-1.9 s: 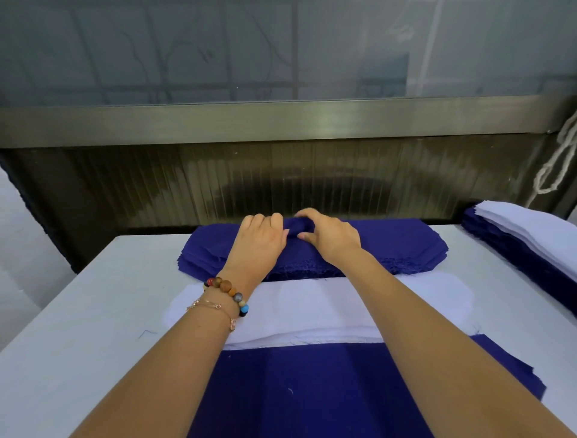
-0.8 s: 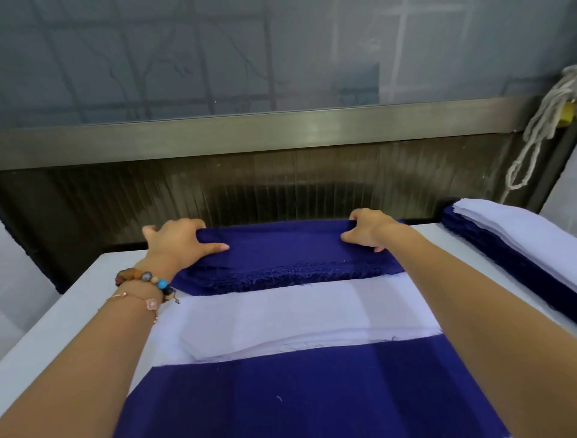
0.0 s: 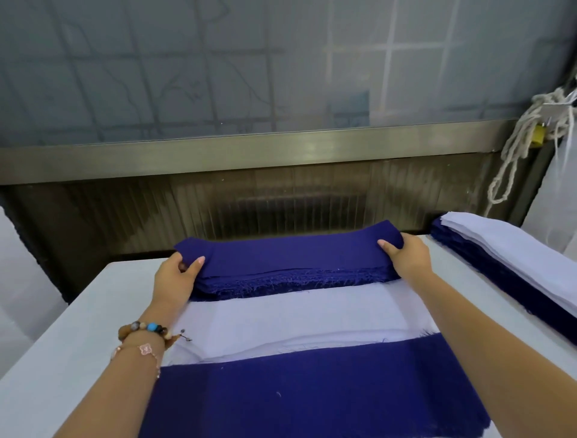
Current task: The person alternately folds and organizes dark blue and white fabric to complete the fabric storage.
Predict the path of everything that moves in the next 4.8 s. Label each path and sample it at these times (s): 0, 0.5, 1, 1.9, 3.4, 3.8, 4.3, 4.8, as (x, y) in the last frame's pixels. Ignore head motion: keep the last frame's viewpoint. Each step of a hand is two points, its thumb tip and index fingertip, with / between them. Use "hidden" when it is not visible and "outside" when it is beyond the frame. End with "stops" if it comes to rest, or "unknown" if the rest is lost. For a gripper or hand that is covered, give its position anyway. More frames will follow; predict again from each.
dark blue fabric piece: (290, 253) (290, 254) (289, 297) (310, 396) (306, 397) (307, 401) stops
left hand: (201, 258)/(189, 273) (183, 246)/(186, 267) (149, 296)/(162, 307) (154, 370)/(153, 385) (143, 396)/(144, 384) (148, 389)/(160, 380) (192, 352)/(198, 349) (283, 309)/(282, 303)
right hand: (380, 238)/(387, 246) (388, 234)/(389, 242) (413, 276)/(417, 281) (442, 332)/(447, 346) (470, 356)/(439, 347) (455, 342)/(439, 339) (414, 322)/(410, 324) (310, 309)/(307, 303)

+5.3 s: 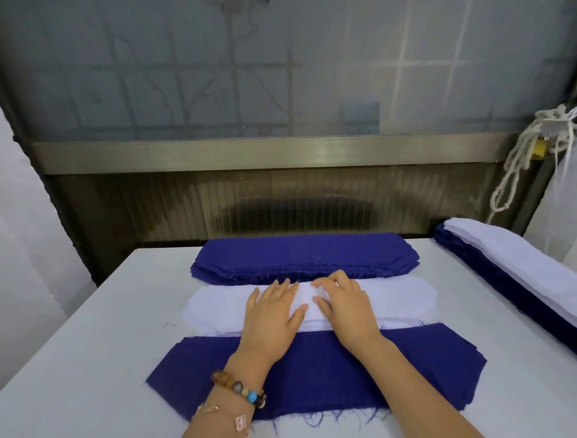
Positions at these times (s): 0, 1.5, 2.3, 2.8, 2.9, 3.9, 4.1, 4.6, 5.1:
thin white fabric piece with mark: (309, 303) (309, 303) (310, 300) (308, 299) (307, 297) (317, 290) (316, 302) (317, 353) (319, 359)
left hand: (302, 299)/(294, 276) (302, 290)/(296, 286) (311, 298)/(303, 287) (259, 287)/(235, 291) (244, 281)/(224, 288) (205, 265)/(205, 268) (196, 276)/(195, 284) (200, 340)/(196, 350) (201, 341)/(197, 348)
right hand: (314, 291)/(312, 276) (323, 282)/(320, 280) (326, 288)/(321, 282) (386, 283)/(389, 279) (390, 283)/(395, 279) (443, 271)/(442, 272) (451, 281)/(450, 284) (451, 327)/(451, 335) (445, 327)/(454, 335)

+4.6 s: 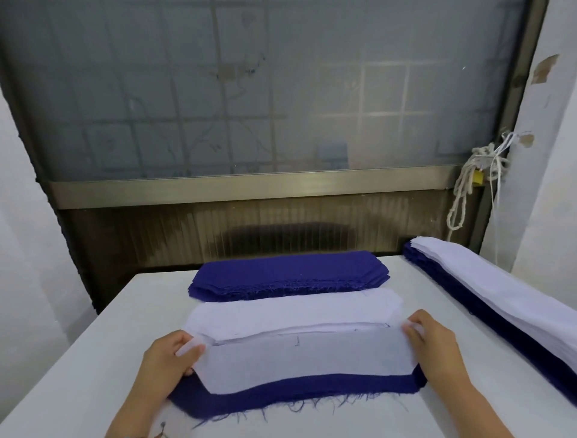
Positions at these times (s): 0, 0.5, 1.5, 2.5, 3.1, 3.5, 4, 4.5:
left hand: (199, 349)/(195, 357) (200, 349)/(196, 355) (180, 357)/(185, 355) (251, 301)/(251, 296) (283, 298)/(279, 285) (281, 299)/(284, 293) (281, 302)/(282, 302) (287, 305)/(287, 288)
right hand: (410, 327)/(410, 334) (406, 328)/(413, 334) (422, 335)/(418, 323) (339, 287)/(337, 283) (293, 300)/(293, 288) (294, 299)/(292, 288) (296, 297)/(295, 294) (295, 297)/(289, 289)

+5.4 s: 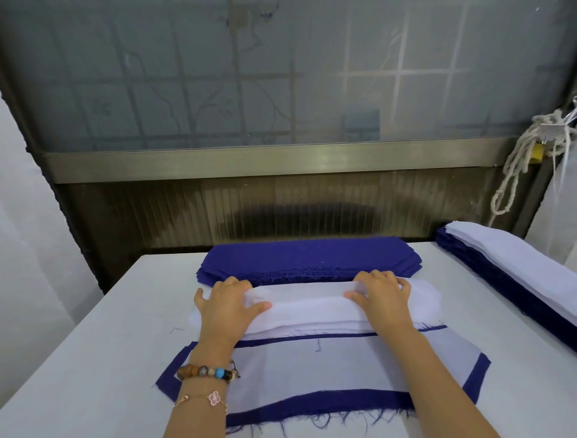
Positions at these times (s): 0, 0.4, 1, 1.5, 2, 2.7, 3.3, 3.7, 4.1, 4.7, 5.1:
thin white fabric piece: (312, 303) (316, 300) (316, 302) (315, 303) (322, 304) (319, 352) (320, 362) (318, 367) stops
left hand: (268, 295)/(251, 286) (266, 295)/(244, 284) (221, 292)/(206, 290) (215, 297)/(204, 294) (207, 284)/(204, 286) (195, 339)/(192, 343) (197, 343)/(189, 357) (192, 362)/(191, 361) stops
right hand: (346, 285)/(355, 280) (386, 281)/(400, 279) (408, 283)/(424, 283) (415, 281)/(423, 279) (438, 284)/(442, 282) (453, 323)/(455, 331) (451, 327)/(462, 338) (455, 334)/(467, 348) (461, 337)/(469, 345) (465, 339)/(471, 344) (474, 341)/(472, 341)

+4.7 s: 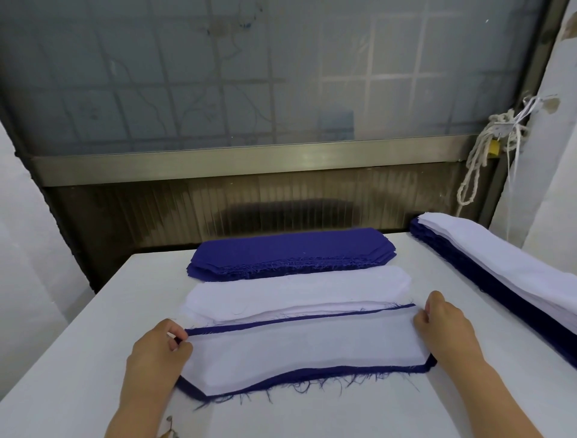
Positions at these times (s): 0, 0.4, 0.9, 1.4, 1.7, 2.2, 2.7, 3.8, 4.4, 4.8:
left hand: (182, 348)/(185, 342) (183, 347)/(187, 342) (228, 325)/(221, 327) (240, 349)/(219, 352) (239, 346)/(219, 352) (236, 328)/(224, 336) (279, 255)/(279, 241) (275, 240)/(269, 235) (274, 242)/(269, 240) (275, 242)/(268, 226)
right hand: (429, 314)/(434, 317) (436, 315)/(435, 315) (387, 306)/(391, 306) (377, 320)/(386, 322) (381, 316)/(387, 321) (379, 306)/(383, 310) (303, 258)/(297, 243) (291, 240)/(296, 236) stops

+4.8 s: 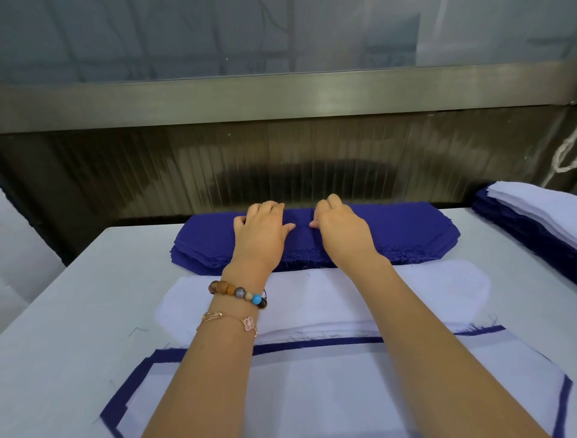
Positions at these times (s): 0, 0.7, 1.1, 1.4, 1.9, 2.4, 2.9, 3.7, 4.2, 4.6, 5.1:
dark blue fabric piece: (313, 230) (312, 230) (311, 230) (312, 226) (309, 226) (311, 227) (314, 226) (318, 370) (324, 404) stops
left hand: (290, 219)/(280, 196) (286, 215)/(282, 217) (286, 219)/(288, 214) (262, 219)/(252, 212) (207, 221)/(191, 214) (202, 220)/(191, 219) (181, 200)/(181, 198) (131, 329)/(133, 361) (143, 362)/(152, 382) (148, 357)/(145, 366) (147, 375)/(142, 385)
right hand: (311, 216)/(318, 208) (309, 213)/(316, 200) (313, 222)/(306, 220) (327, 216)/(329, 204) (410, 215)/(422, 206) (413, 211)/(426, 213) (444, 207)/(439, 209) (494, 308)/(484, 305) (506, 327)/(500, 334) (491, 326)/(505, 326) (501, 334)/(513, 341)

